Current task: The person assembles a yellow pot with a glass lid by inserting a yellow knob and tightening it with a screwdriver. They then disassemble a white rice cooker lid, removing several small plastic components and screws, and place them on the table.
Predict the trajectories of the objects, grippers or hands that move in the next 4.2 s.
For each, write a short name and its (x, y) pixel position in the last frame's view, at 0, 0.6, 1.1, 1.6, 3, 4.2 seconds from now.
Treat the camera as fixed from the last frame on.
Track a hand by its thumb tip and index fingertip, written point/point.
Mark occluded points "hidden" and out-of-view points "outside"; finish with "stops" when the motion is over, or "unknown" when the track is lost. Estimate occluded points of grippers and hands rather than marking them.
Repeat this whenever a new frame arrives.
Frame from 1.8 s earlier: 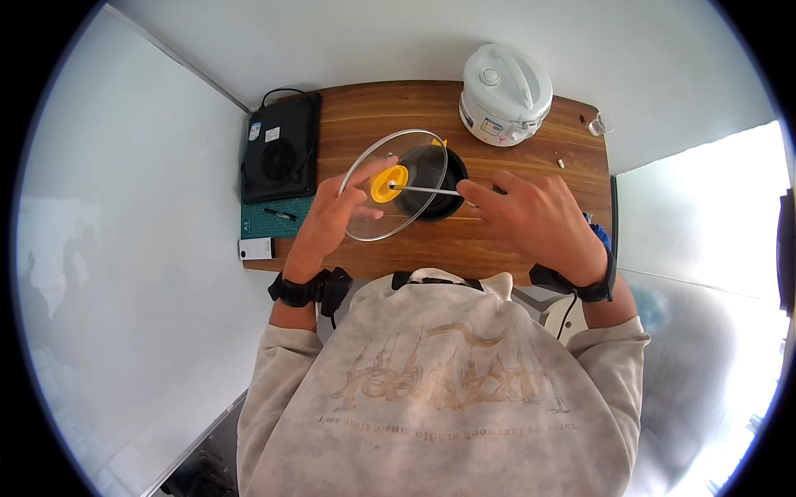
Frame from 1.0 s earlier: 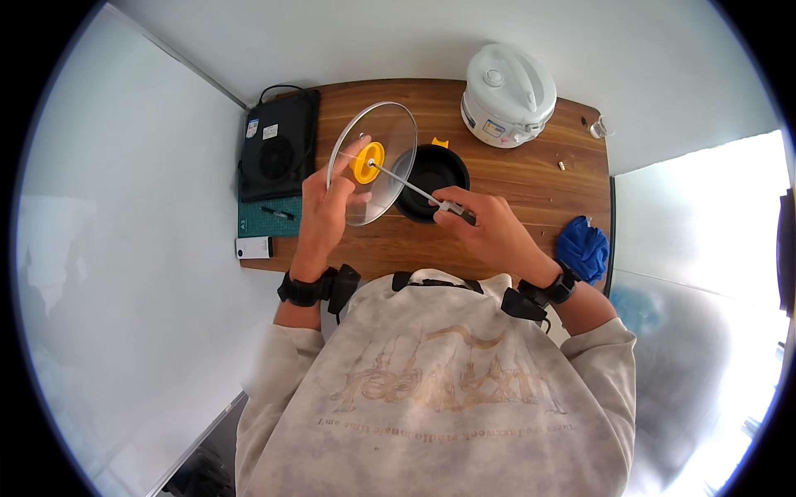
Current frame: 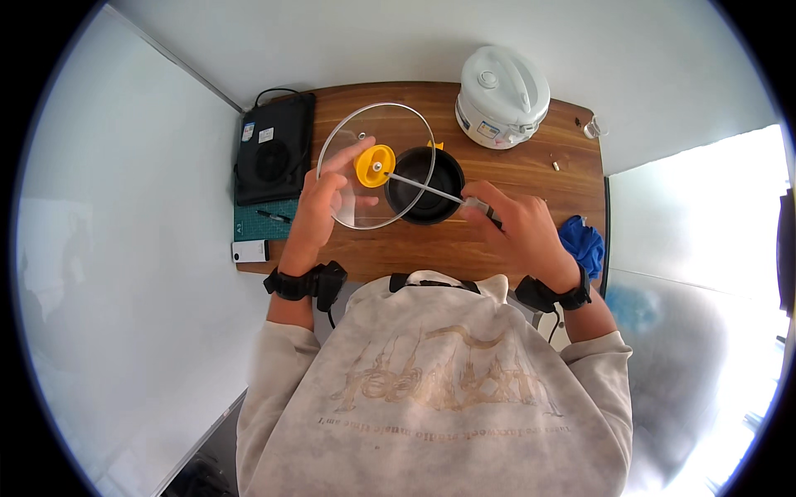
glass lid with yellow knob: (376, 165) (376, 175) (377, 170) (380, 169) (366, 153) (400, 187)
gray-handled screwdriver: (458, 200) (451, 195) (453, 193) (457, 191) (434, 204) (484, 169)
left hand: (339, 176)/(369, 143) (339, 183)/(365, 150) (341, 182)/(367, 145) (343, 181)/(370, 144) (337, 179)/(353, 129) (381, 209)/(389, 171)
right hand: (465, 213)/(466, 193) (464, 214)/(462, 190) (467, 212)/(465, 187) (469, 211)/(470, 187) (440, 202)/(418, 210) (454, 175)/(450, 185)

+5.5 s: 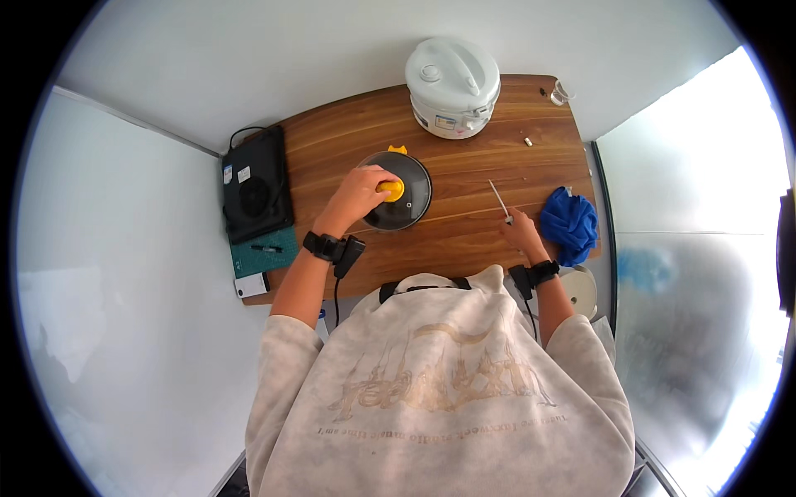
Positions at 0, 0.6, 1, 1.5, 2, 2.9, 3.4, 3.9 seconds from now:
gray-handled screwdriver: (505, 210) (503, 214) (502, 214) (498, 212) (496, 212) (496, 207) (480, 200) (480, 200)
left hand: (389, 192)/(396, 181) (395, 191)/(401, 181) (391, 193)/(395, 183) (391, 194)/(396, 182) (374, 191)/(372, 181) (364, 209)/(359, 207) stops
right hand: (501, 222)/(502, 218) (498, 226)/(500, 224) (497, 226)/(499, 224) (494, 225)/(498, 223) (494, 223)/(500, 213) (492, 218)/(503, 212) (474, 189)/(477, 183) (430, 188)/(429, 179)

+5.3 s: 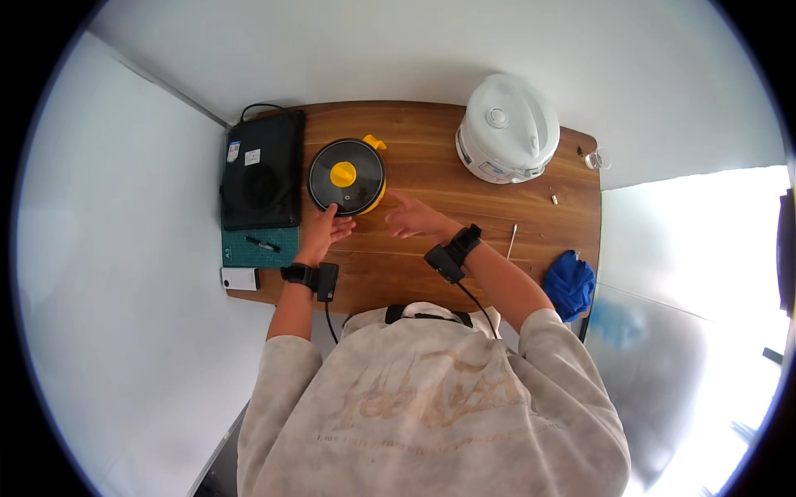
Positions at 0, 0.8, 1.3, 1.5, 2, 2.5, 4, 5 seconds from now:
glass lid with yellow knob: (346, 175) (330, 133) stops
yellow pot with black interior: (351, 181) (338, 143) stops
white rice cooker lid: (514, 118) (509, 116) (515, 109) (518, 108) (453, 223) (465, 291) (438, 268) (417, 263)
white plastic ring: hidden hidden hidden hidden hidden hidden (430, 245) (475, 251)
white steam valve cup: (496, 118) (496, 118) (501, 109) (503, 109) (492, 203) (461, 264) (428, 236) (395, 235)
left hand: (336, 204)/(338, 208) (311, 166)/(318, 168) (311, 202)/(318, 201) (312, 200)/(321, 199) (405, 206)/(383, 148) (433, 299)/(470, 261) (410, 238)/(417, 215) (386, 243)/(382, 219)
right hand: (388, 221)/(386, 195) (522, 123)/(529, 101) (524, 118)/(528, 93) (528, 117)/(532, 90) (485, 215)/(469, 178) (469, 262)/(445, 237) (434, 253)/(435, 231) (472, 250)/(478, 239)

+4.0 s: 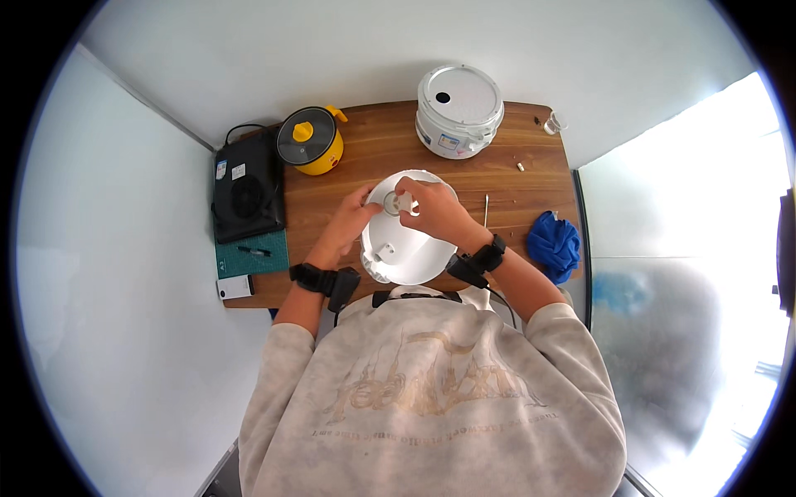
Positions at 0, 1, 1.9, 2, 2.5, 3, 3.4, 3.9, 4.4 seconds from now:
white rice cooker lid: (409, 229) (390, 225) (394, 225) (393, 224) (397, 201) (396, 194) (389, 195) (385, 191) (398, 188)
white plastic ring: (396, 203) (452, 227) stops
white steam valve cup: (397, 204) (367, 208) (365, 206) (363, 207) (324, 215) (298, 225) (301, 229) (313, 227) (350, 215)
white perforated valve insert: hidden (368, 209) (366, 207) (363, 207) (325, 210) (304, 221) (308, 225) (320, 223) (362, 216)
left hand: (381, 208)/(386, 189) (359, 213)/(355, 196) (337, 192)/(361, 190) (341, 194)/(361, 191) (310, 206)/(319, 202) (290, 220)/(295, 209) (294, 224)/(300, 214) (309, 221)/(314, 214) (354, 219)/(350, 204)
right hand: (404, 216)/(402, 195) (450, 228)/(455, 218) (430, 200)/(429, 203) (428, 200)/(428, 203) (443, 196)/(438, 200) (432, 199)/(427, 201) (422, 201)/(419, 202) (415, 194)/(416, 200) (442, 195)/(439, 204)

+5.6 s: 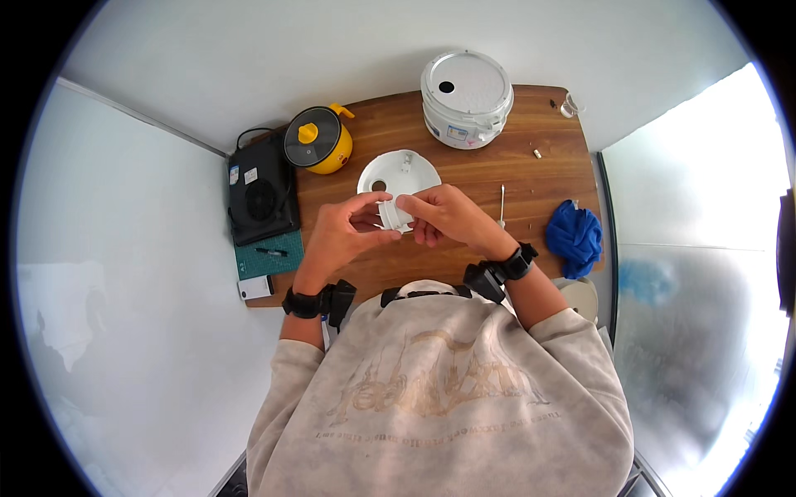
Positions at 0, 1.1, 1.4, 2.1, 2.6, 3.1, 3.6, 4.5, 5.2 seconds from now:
gray-handled screwdriver: (501, 217) (501, 217) (501, 217) (501, 217) (501, 217) (504, 221) (489, 211) (450, 205) (508, 225)
white steam valve cup: (391, 215) (376, 213) (375, 214) (376, 216) (384, 219) (383, 219) (383, 215) (431, 232) (494, 239)
white perforated valve insert: (404, 211) (433, 195) (470, 195) (470, 200) stops
left hand: (397, 236)/(389, 199) (385, 233)/(377, 202) (382, 234)/(374, 202) (382, 236)/(374, 205) (387, 240)/(384, 208) (386, 241)/(381, 209) (387, 230)/(380, 205) (402, 242)/(402, 226) (364, 219)/(365, 222)
right hand: (400, 198)/(414, 229) (439, 208)/(438, 188) (474, 205)/(475, 192) (469, 209)/(474, 198) (488, 212)/(497, 205) (495, 233)/(510, 221) (489, 220)/(490, 210) (438, 230)/(439, 228) (499, 238)/(504, 238)

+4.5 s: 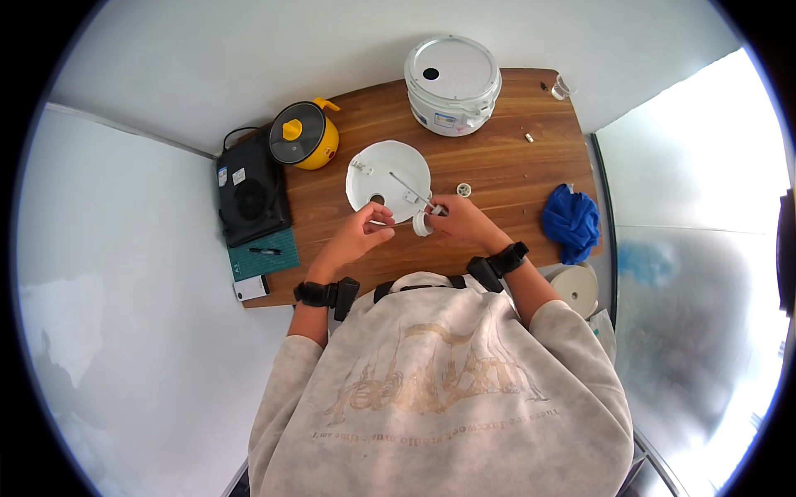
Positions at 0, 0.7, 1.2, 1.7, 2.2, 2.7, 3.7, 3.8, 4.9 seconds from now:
gray-handled screwdriver: (429, 203) (501, 215) (497, 216) (220, 233) (152, 327) (158, 349) (270, 279) (276, 276) (260, 260)
white rice cooker lid: (388, 181) (388, 181) (386, 180) (328, 190) (277, 263) (262, 285) (345, 255) (346, 254) (354, 250)
white steam valve cup: (422, 224) (488, 226) stops
left hand: (392, 234)/(392, 218) (355, 212)/(356, 215) (372, 212)/(373, 207) (322, 216)/(326, 192) (283, 264)/(279, 225) (251, 279)/(262, 239) (349, 221)/(361, 216) (350, 222)/(362, 217) (369, 228)/(370, 220)
right hand: (429, 220)/(431, 218) (494, 225)/(499, 225) (500, 224)/(507, 223) (449, 188)/(448, 184) (390, 219)/(398, 213) (369, 242)/(376, 226) (407, 247)/(412, 232) (408, 248)/(412, 234) (396, 237)/(394, 230)

